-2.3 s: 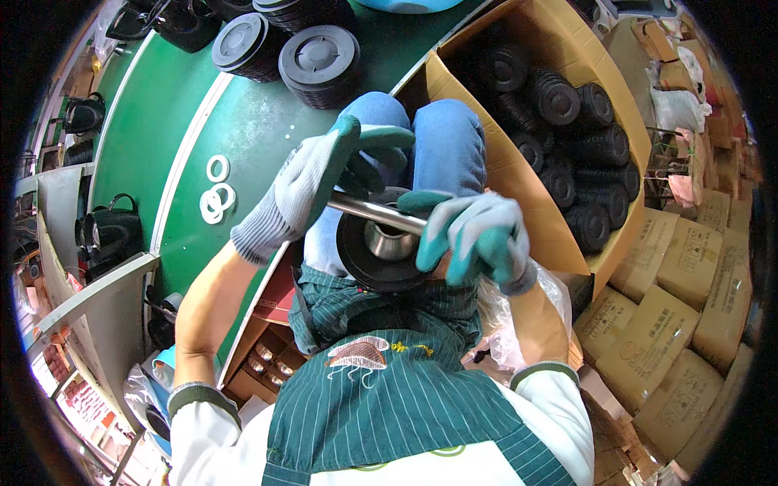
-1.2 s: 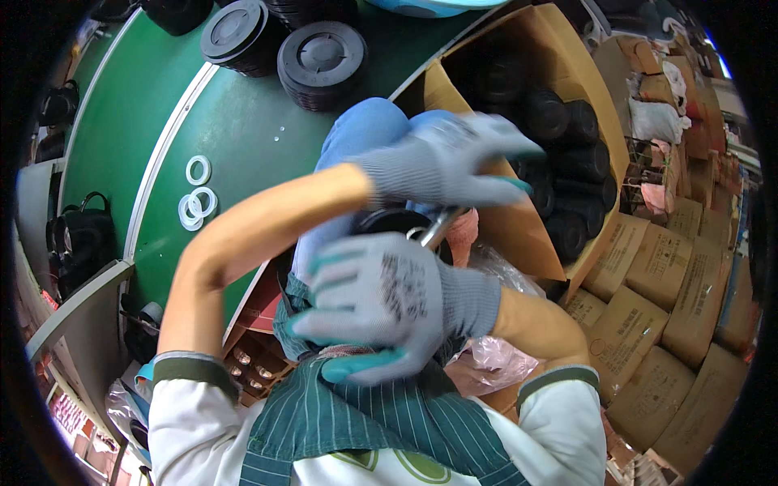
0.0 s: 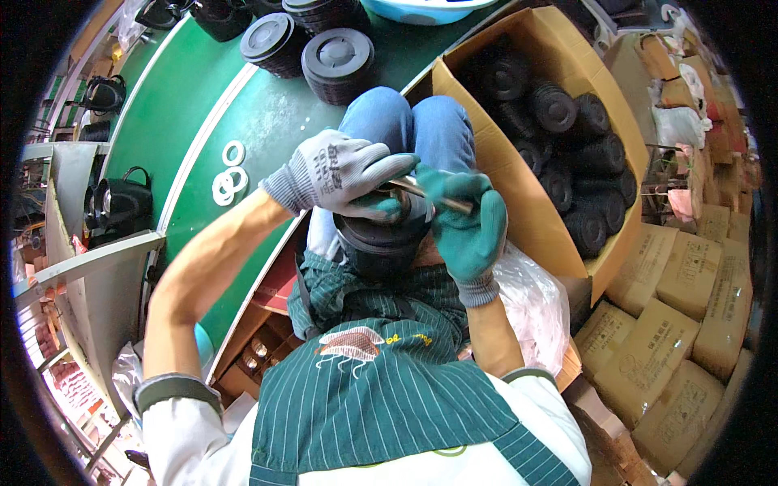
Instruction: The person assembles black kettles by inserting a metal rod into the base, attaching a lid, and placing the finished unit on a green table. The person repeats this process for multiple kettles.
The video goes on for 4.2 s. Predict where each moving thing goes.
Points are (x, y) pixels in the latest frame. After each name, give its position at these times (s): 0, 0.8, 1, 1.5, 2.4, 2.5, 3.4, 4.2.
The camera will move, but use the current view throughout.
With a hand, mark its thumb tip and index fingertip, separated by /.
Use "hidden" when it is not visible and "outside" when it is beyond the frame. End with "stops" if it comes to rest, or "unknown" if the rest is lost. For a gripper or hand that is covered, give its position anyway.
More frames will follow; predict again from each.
metal T-handle rod tool: (419, 191) (247, 149) stops
black kettle: (381, 241) (354, 159) (274, 138) (220, 37) stops
black kettle: (122, 204) (122, 204) (122, 204) (122, 204) (126, 164) (144, 152) (275, 206) (280, 196)
round black base lid: (338, 53) (338, 53) (338, 53) (338, 53) (338, 53) (338, 53) (338, 53) (292, 166)
left hand: (384, 216)/(407, 157) (295, 242)/(266, 192) (231, 190)/(207, 162) (215, 40)/(195, 25) (147, 192)/(130, 169) (165, 198)/(150, 170) (295, 220)/(295, 195) (306, 228)/(305, 190)
right hand: (470, 213)/(452, 180) (442, 151)/(422, 129) (367, 113)/(340, 112) (390, 138)/(359, 146) (242, 187)/(227, 130) (213, 196)/(171, 142) (301, 235)/(265, 172) (311, 245)/(270, 148)

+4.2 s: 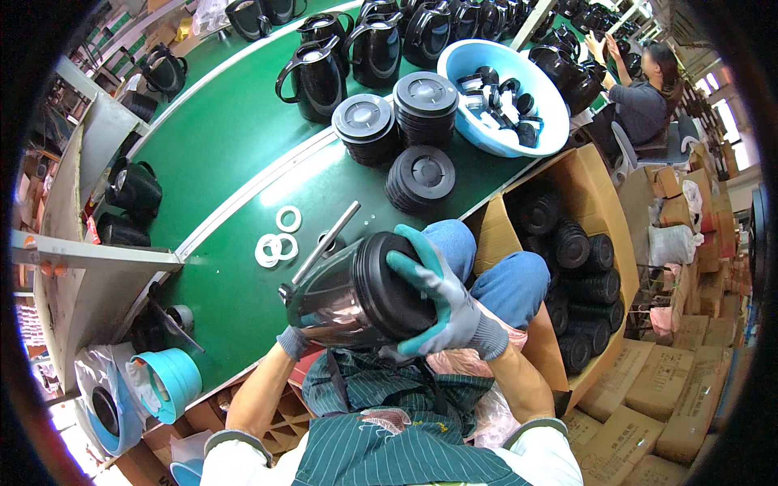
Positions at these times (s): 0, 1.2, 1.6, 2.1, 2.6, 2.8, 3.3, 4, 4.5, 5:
black kettle: (355, 292) (391, 312) (395, 301) (426, 312) (455, 324) (461, 337) (468, 334) (438, 329) (484, 319) (503, 330)
round black base lid: (399, 286) (474, 328) (469, 303) (498, 314) (513, 319) (511, 336) (515, 336) (515, 357) (537, 317) (512, 305)
left hand: (356, 318)/(360, 282) (327, 284)/(341, 275) (336, 267)/(343, 255) (360, 269)/(365, 250) (385, 287)/(392, 255) (392, 293)/(400, 258) (404, 297)/(406, 268) (361, 273)/(372, 253) (413, 293)/(415, 253) (458, 387)/(472, 286)
right hand: (398, 356)/(385, 264) (466, 361)/(481, 278) (471, 315)/(476, 272) (483, 359)/(527, 290) (503, 353)/(529, 279) (494, 373)/(531, 305) (508, 339)/(519, 278) (461, 409)/(538, 320) (546, 340)/(535, 280) (527, 286)/(490, 248)

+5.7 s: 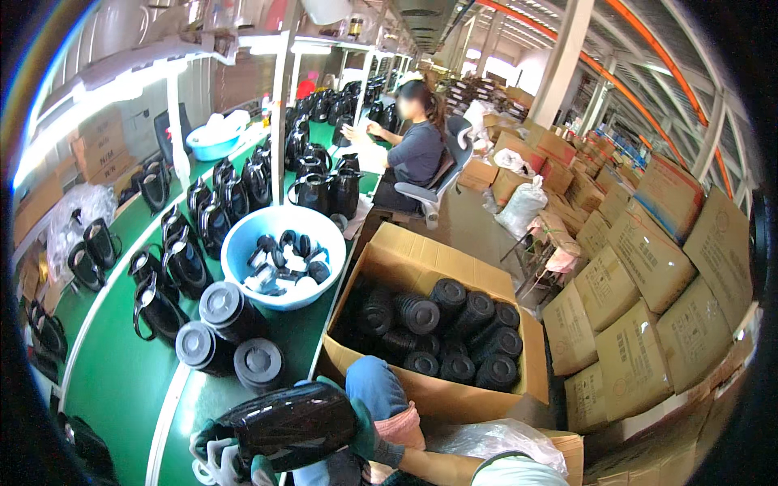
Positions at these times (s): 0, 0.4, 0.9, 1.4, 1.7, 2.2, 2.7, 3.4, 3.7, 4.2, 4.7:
black kettle: (286, 428) (310, 403) (274, 441) outside (270, 480) (276, 476) (259, 481) (238, 454) (134, 402) (143, 327) (132, 311)
round black base lid: (350, 413) (320, 394) (280, 365) (272, 445) (285, 472) (293, 471) (309, 449) (280, 421) hidden hidden hidden
left hand: (261, 450)/(247, 448) (216, 426)/(239, 416) (219, 485)/(211, 465) outside outside outside/(223, 462) outside/(169, 470) (216, 483)/(170, 453) (138, 414)/(94, 388) (142, 300)/(121, 276) unknown
right hand: (326, 387)/(306, 377) (301, 385)/(290, 373) (261, 413)/(252, 394) (270, 453)/(248, 424) outside/(250, 442) outside/(263, 448) (315, 476)/(274, 422) (287, 421)/(274, 412) (281, 429)/(271, 460) (292, 421)/(281, 455) (285, 422)/(272, 451)

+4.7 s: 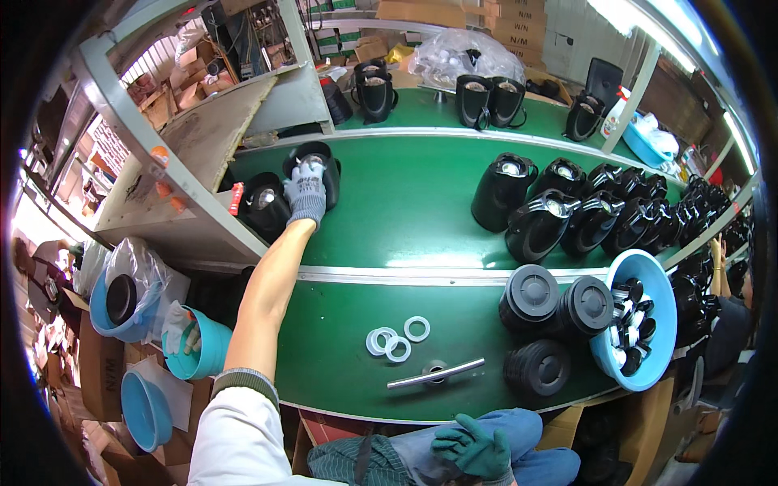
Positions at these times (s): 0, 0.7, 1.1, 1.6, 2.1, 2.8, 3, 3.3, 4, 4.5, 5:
black kettle: (312, 176) (461, 438) (459, 449) (395, 419) (417, 421) (453, 471) (467, 474) (465, 475) outside (454, 472) (468, 480)
round black base lid: (546, 368) (546, 368) (546, 368) (546, 368) (534, 434) outside outside (500, 478) outside (489, 484) (503, 483)
left hand: (322, 189)/(316, 167) (401, 446)/(443, 439) (382, 413)/(398, 394) (402, 445)/(423, 421) (416, 457)/(443, 427) (410, 467)/(455, 439) (412, 462)/(455, 432) (403, 453)/(438, 418) (404, 482)/(447, 463) (420, 423)/(431, 401) (436, 433)/(454, 426)
right hand: (500, 430)/(454, 417) (440, 463)/(470, 443) outside (495, 427)/(544, 403) (487, 463)/(556, 413) outside outside outside/(520, 454) outside outside/(520, 468) outside/(526, 464)

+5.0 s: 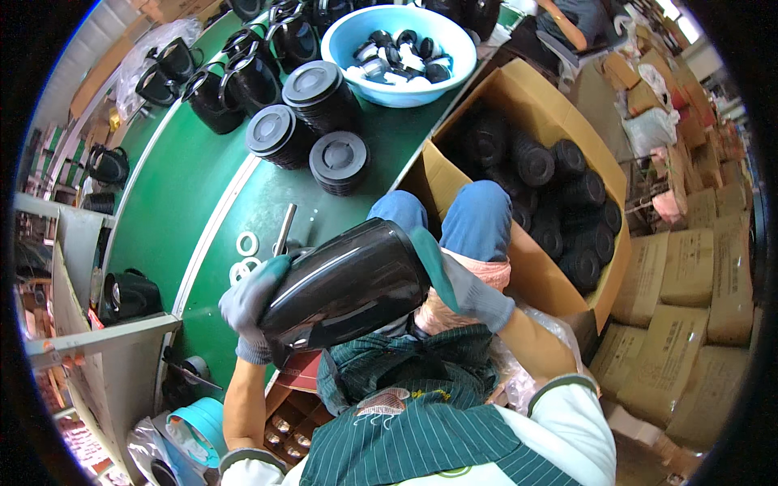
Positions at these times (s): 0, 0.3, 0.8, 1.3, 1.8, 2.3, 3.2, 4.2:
black kettle: (344, 288) (349, 296) (320, 294) (338, 291) (445, 306) (457, 303) (460, 296) (458, 306)
round black base lid: (411, 258) (422, 262) (405, 259) (435, 255) hidden hidden hidden hidden
left hand: (282, 285)/(283, 266) (298, 295)/(300, 275) (285, 282)/(281, 260) (289, 276)/(286, 252) (417, 357)/(386, 241) (491, 371)/(448, 326) (423, 384)/(430, 348) (427, 386)/(414, 357)
right hand: (412, 283)/(407, 224) (418, 267)/(407, 228) (418, 303)/(390, 219) (429, 260)/(417, 197) unknown

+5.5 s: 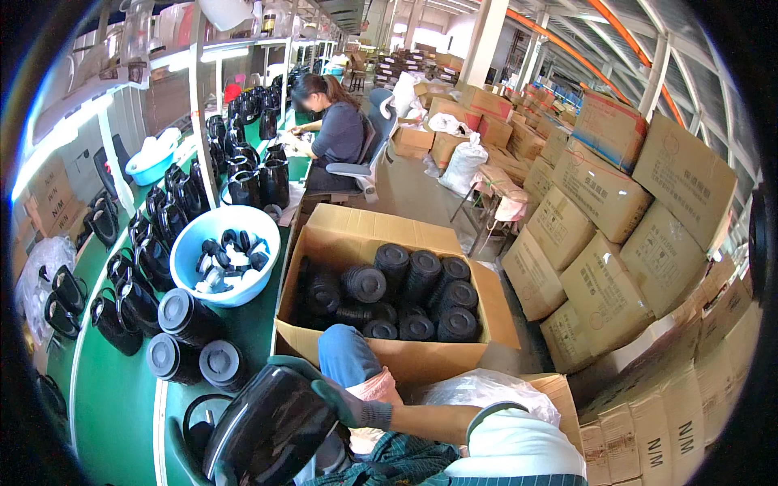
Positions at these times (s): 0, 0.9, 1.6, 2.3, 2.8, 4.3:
black kettle: (270, 425) (122, 372) (126, 367) stops
black kettle: hidden hidden hidden (194, 479) (232, 476) (253, 478)
round black base lid: (220, 361) (220, 361) (220, 361) (220, 361) (220, 361) (269, 460)
left hand: (224, 463)/(187, 429) (125, 375)/(104, 346) outside outside/(196, 475) outside/(267, 469) (261, 479)/(245, 452)
right hand: (306, 385)/(282, 368) (301, 410)/(291, 438) (295, 407)/(286, 434) (284, 464)/(265, 437) outside/(275, 469) outside/(250, 459)

